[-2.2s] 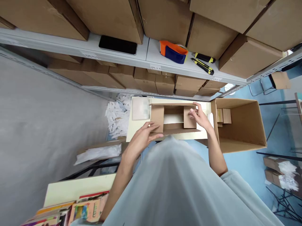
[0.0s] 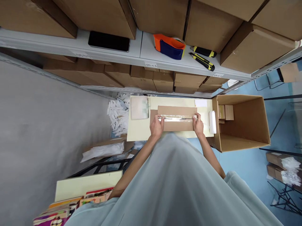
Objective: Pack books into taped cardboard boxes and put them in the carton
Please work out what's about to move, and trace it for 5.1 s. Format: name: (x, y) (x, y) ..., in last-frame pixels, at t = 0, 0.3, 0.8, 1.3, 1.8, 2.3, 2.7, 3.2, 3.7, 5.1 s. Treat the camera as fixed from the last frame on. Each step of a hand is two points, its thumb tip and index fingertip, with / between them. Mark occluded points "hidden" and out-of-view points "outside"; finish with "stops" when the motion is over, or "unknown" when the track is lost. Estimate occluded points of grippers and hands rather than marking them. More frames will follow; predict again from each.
small brown cardboard box: (176, 119) (177, 119) (177, 119) (177, 118) (178, 117) (175, 119) (171, 120) stops
left hand: (163, 117)/(161, 117) (163, 117)/(161, 117) (167, 116)/(165, 118) (169, 114)/(167, 106) (168, 114)/(166, 106) (167, 114)/(166, 106) (167, 113)/(168, 108) (167, 113)/(168, 108) (168, 114)/(170, 107) (172, 91)/(169, 77)
right hand: (194, 117)/(194, 115) (194, 116)/(195, 114) (187, 118)/(190, 115) (189, 114)/(189, 117) (190, 113)/(190, 118) (189, 114)/(190, 118) (190, 114)/(190, 116) (189, 114)/(190, 115) (186, 133)/(183, 112) (175, 93)/(176, 74)

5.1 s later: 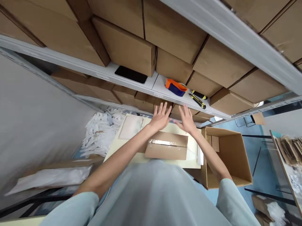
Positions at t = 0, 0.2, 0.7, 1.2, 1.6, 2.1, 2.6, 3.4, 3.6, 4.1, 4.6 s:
orange and blue tape dispenser: (176, 87) (174, 87) (173, 100) (169, 132) (164, 143) (164, 152) (174, 157) (171, 146) (171, 146) stops
left hand: (171, 120)/(171, 108) (175, 101)/(175, 90) (162, 116)/(163, 112) (160, 143)/(159, 142) (153, 140)/(154, 133) (156, 145)/(155, 146) (143, 149)/(143, 150) (143, 142)/(142, 144) (150, 141)/(148, 144) (163, 163)/(163, 136) (160, 164)/(166, 136)
right hand: (173, 122)/(178, 108) (177, 94)/(177, 87) (170, 107)/(172, 104) (160, 143)/(159, 136) (163, 154)/(164, 149) (164, 160)/(165, 154) (172, 161)/(177, 163) (168, 150)/(176, 151) (169, 150)/(176, 151) (171, 150)/(178, 152) (170, 150)/(179, 152)

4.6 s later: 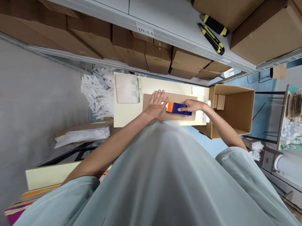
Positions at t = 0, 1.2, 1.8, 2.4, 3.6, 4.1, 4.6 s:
orange and blue tape dispenser: (179, 109) (212, 110) (210, 110) (209, 109) (208, 109) (212, 110) (204, 109)
left hand: (166, 124)/(168, 97) (163, 120)/(169, 98) (165, 120)/(167, 97) (173, 121)/(169, 98) (192, 119)/(192, 102) (190, 119)/(193, 101) (190, 121)/(193, 101)
right hand: (176, 113)/(185, 114) (212, 113)/(216, 118) (212, 113)/(214, 115) (207, 112)/(212, 113) (205, 112)/(209, 113) (211, 112)/(214, 113) (200, 109)/(201, 110)

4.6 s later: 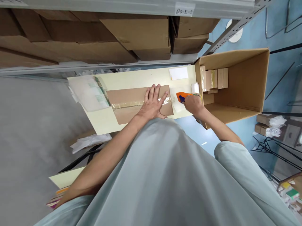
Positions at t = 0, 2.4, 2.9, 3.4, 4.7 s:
small brown cardboard box: (140, 104) (113, 103) (128, 102) (122, 100) (119, 97)
orange and blue tape dispenser: (185, 98) outside stops
left hand: (168, 118)/(167, 91) (72, 119)/(75, 108) (107, 121)/(109, 116) (63, 100)/(88, 99) (86, 109)/(84, 103)
right hand: (178, 100)/(183, 100) (149, 111)/(156, 101) (151, 106)/(159, 109) unknown

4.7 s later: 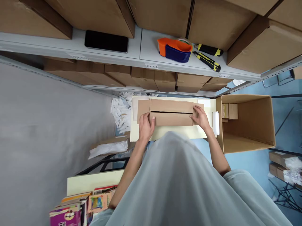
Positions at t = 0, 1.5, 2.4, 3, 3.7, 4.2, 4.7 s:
small brown cardboard box: (172, 112) (173, 114) (170, 115) (170, 118) (169, 116) (193, 110) (193, 110)
book in translucent white wrap: (135, 109) (135, 109) (134, 107) (138, 107) (102, 107) (165, 112) (176, 112)
left hand: (153, 117)/(151, 113) (160, 128)/(161, 127) (137, 112)/(133, 106) (142, 111)/(135, 110) (106, 112)/(92, 111) (160, 119)/(154, 115) (177, 120)/(155, 102)
right hand: (190, 114)/(192, 107) (188, 103)/(189, 103) (177, 119)/(182, 112) (176, 125)/(180, 119) (171, 126)/(170, 120) (191, 112)/(172, 111) (182, 118)/(182, 110)

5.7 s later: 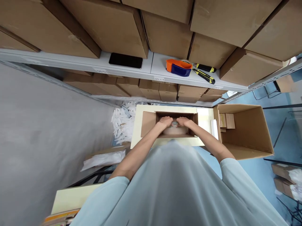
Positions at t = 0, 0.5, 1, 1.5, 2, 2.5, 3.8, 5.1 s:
orange and blue tape dispenser: (179, 68) (179, 68) (179, 68) (179, 68) (179, 68) (179, 68) (179, 68) (171, 115)
left hand: (171, 126)/(170, 125) (172, 126)/(171, 124) (160, 131)/(153, 122) (162, 137)/(155, 127) (171, 137)/(166, 131) (161, 123)/(161, 123) (167, 105)/(168, 105) (167, 124)/(169, 123)
right hand: (177, 127)/(176, 124) (176, 128)/(176, 124) (191, 123)/(188, 119) (194, 110)/(194, 106) (191, 112)/(190, 111) (191, 124)/(190, 123) (184, 100)/(186, 99) (170, 123)/(171, 119)

